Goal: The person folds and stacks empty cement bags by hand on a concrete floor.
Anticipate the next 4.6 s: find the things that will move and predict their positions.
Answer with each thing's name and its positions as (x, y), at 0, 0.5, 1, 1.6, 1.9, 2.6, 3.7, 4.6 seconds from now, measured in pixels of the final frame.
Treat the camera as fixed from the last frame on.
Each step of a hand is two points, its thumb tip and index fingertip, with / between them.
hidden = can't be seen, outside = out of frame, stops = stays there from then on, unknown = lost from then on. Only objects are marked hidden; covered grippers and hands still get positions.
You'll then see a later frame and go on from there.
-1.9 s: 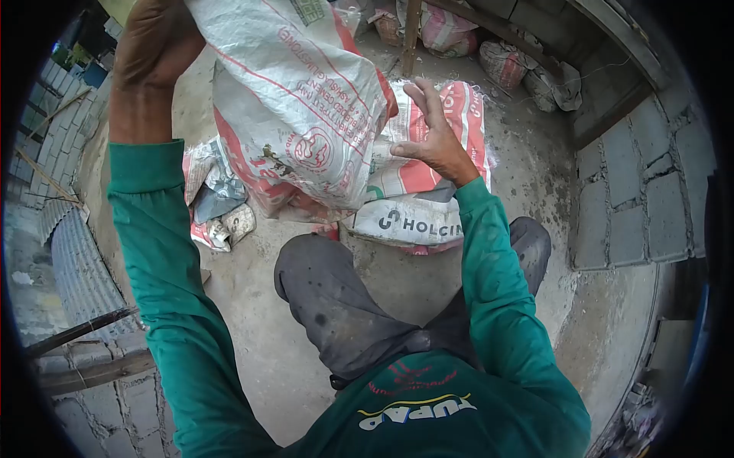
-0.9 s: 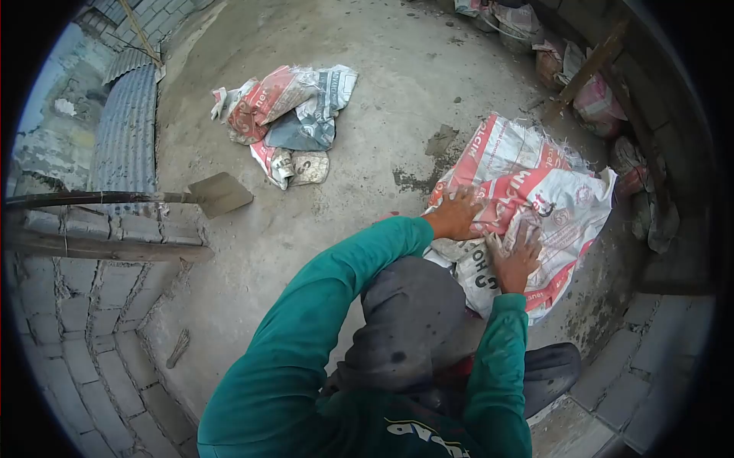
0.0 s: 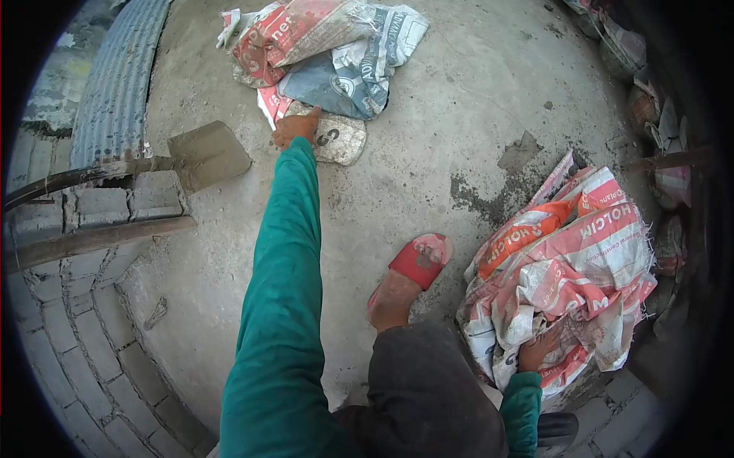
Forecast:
dirty red Holcim cement bag: (287, 38) (287, 38) (287, 38) (307, 50) (407, 115) (431, 113) stops
blue and white Advance cement bag: (350, 69) (350, 69) (350, 69) (385, 69) (496, 124) (504, 124) stops
stained white and red Holcim cement bag: (315, 128) (323, 128) (324, 130) (356, 134) (451, 190) (466, 197) stops
small torn white cement bag: (233, 25) (233, 25) (233, 25) (233, 25) (233, 25) (233, 25) (233, 25) (260, 17)
left hand: (319, 111)/(276, 124) (330, 111)/(299, 105) (333, 118)/(328, 119) (377, 120)/(377, 113) (492, 183)/(488, 167) (318, 332)/(310, 325) (320, 228)/(279, 194) (261, 39)/(237, 29)
right hand: (532, 330)/(562, 318) (529, 328)/(560, 320) (526, 326)/(560, 318) (531, 324)/(561, 316) (527, 324)/(560, 318) (536, 320)/(564, 315) (543, 447)/(541, 432) (552, 209)/(540, 202)

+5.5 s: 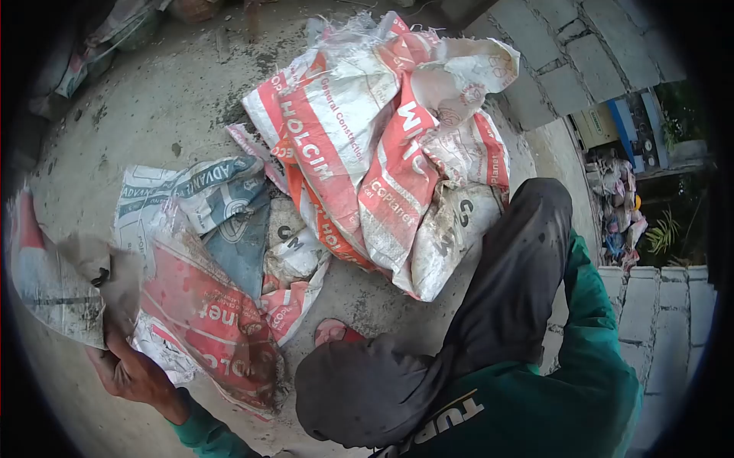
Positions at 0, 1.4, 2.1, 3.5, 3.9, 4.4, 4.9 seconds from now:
dirty red Holcim cement bag: (206, 315) (206, 315) (204, 330) (83, 409) outside (362, 119) (410, 26)
small torn white cement bag: (69, 281) (397, 107) (461, 134) stops
left hand: (103, 331)/(95, 312) (424, 191)/(411, 159) (321, 419)/(298, 442) unknown
right hand: (520, 145)/(503, 145) (595, 152)/(569, 166) (636, 276)/(610, 295) (617, 138)/(593, 122) (607, 80)/(548, 64) (486, 135)/(471, 126) (583, 72)/(569, 72)

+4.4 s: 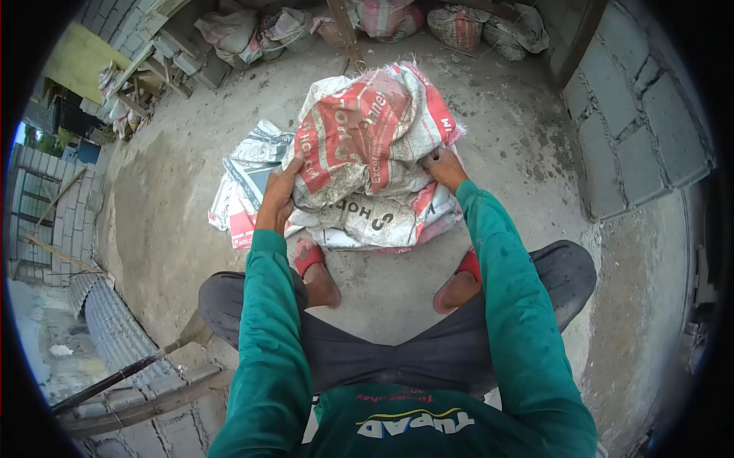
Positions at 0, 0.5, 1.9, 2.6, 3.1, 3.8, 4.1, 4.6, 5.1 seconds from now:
dirty red Holcim cement bag: (361, 135) (345, 78) (373, 158) (373, 158) (373, 158) (373, 158) (373, 158) (373, 158) hidden
blue and white Advance cement bag: (258, 160) (258, 160) (267, 167) (218, 270) (242, 290) (261, 252) stops
stained white and red Holcim cement bag: (237, 218) (237, 218) (237, 218) (237, 218) (237, 218) (240, 171) (191, 104) (372, 77) (376, 151)
left hand: (302, 152)/(306, 154) (240, 107)/(239, 111) (262, 192)/(267, 205) (216, 344)/(220, 343) (281, 245)/(280, 252) (209, 165)/(213, 166) (152, 35)/(161, 33) (255, 111)/(261, 110) (318, 178)/(291, 170)
right hand: (420, 158)/(429, 155) (475, 77)/(479, 85) (376, 186)/(383, 163) (373, 187)/(385, 163) (372, 187)/(386, 164) (373, 187)/(386, 163) (379, 191)/(393, 169) (491, 121)/(449, 117) (440, 177)/(440, 164)

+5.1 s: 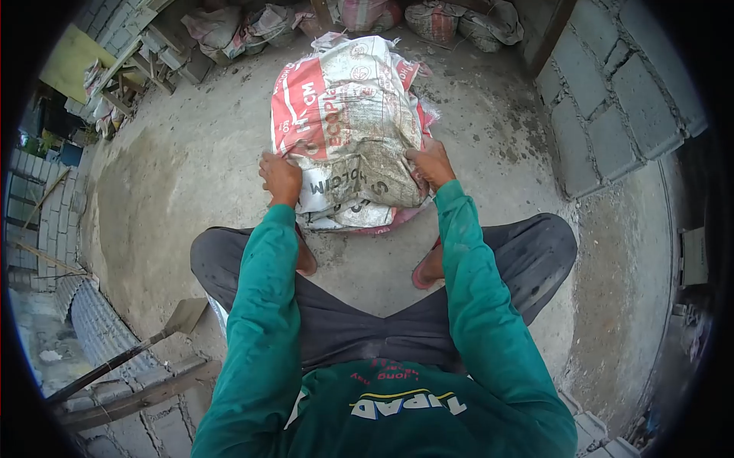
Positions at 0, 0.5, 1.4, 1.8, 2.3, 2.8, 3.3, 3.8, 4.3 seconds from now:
stained white and red Holcim cement bag: (344, 126) (355, 135) (352, 186) (355, 200) (354, 193) hidden hidden hidden hidden
stack of empty cement bags: (353, 149) (353, 149) (339, 114) (340, 129) (352, 138) (342, 129) (324, 121) (300, 111) (301, 113)
left hand: (292, 158)/(267, 151) (353, 168)/(327, 147) (363, 197)/(344, 162) (339, 230)/(337, 188) (335, 221)/(338, 189) (330, 198)/(333, 179) (338, 202)/(336, 177) (348, 203)/(337, 178) (356, 215)/(370, 221)
right hand: (406, 151)/(407, 140) (369, 173)/(385, 143) (379, 170)/(383, 154) (365, 206)/(362, 169) (383, 221)/(368, 184) (374, 172)/(370, 166) (384, 215)/(368, 187) (383, 196)/(374, 176) (378, 191)/(368, 172)

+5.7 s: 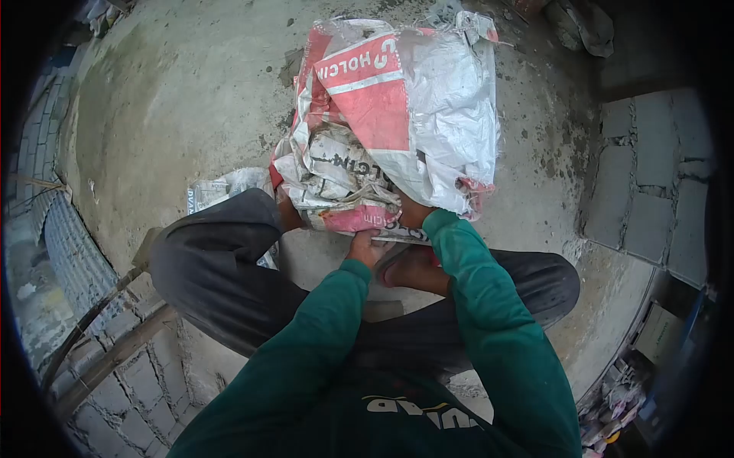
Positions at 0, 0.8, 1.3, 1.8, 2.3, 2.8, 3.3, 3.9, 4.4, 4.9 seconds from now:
stack of empty cement bags: (390, 132) (400, 111) (408, 111) (409, 119) (399, 120) (401, 119) (399, 111) (408, 139) (420, 109) (423, 108)
left hand: (374, 231)/(376, 224) (349, 150)/(367, 170) (347, 163)/(360, 171) (370, 207)/(386, 158) (360, 197)/(367, 177) (383, 211)/(360, 189) (366, 187)/(371, 191) (379, 208)/(383, 218) (410, 132)/(403, 146) (403, 121)/(394, 142)
right hand: (397, 214)/(397, 198) (381, 181)/(389, 152) (395, 192)/(398, 167) (401, 188)/(400, 169) (395, 191)/(396, 168) (395, 194)/(396, 167) (396, 189)/(395, 170) (411, 202)/(406, 179) (423, 148)/(407, 141) (402, 146)/(428, 116)

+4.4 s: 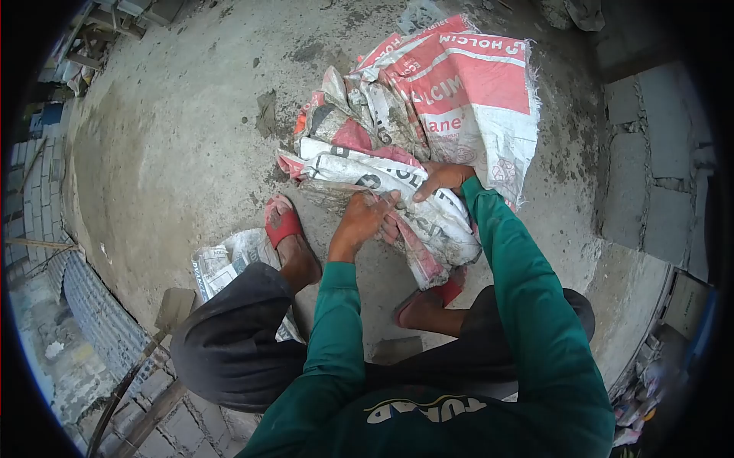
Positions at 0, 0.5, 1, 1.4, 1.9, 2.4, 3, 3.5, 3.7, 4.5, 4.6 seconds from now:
stack of empty cement bags: (407, 155) (411, 149) (419, 153) (412, 166) (400, 164) (399, 170) (407, 159) (398, 160) (392, 167) (412, 137) (413, 128)
left hand: (398, 191)/(394, 204) (391, 171)/(385, 195) (407, 173)/(389, 180) (325, 175)/(367, 110) (332, 208)/(328, 142) (335, 205)/(372, 152) (346, 197)/(375, 151) (322, 216)/(299, 151) (321, 212)/(295, 154) (362, 134)/(333, 104) (363, 140)/(335, 105)
right hand: (417, 200)/(400, 188) (394, 201)/(419, 153) (394, 211)/(418, 155) (393, 210)/(420, 155) (393, 223)/(406, 169) (394, 213)/(406, 163) (384, 206)/(415, 159) (386, 201)/(416, 160) (385, 200)/(414, 160) (418, 152)/(435, 137) (416, 154)/(443, 128)

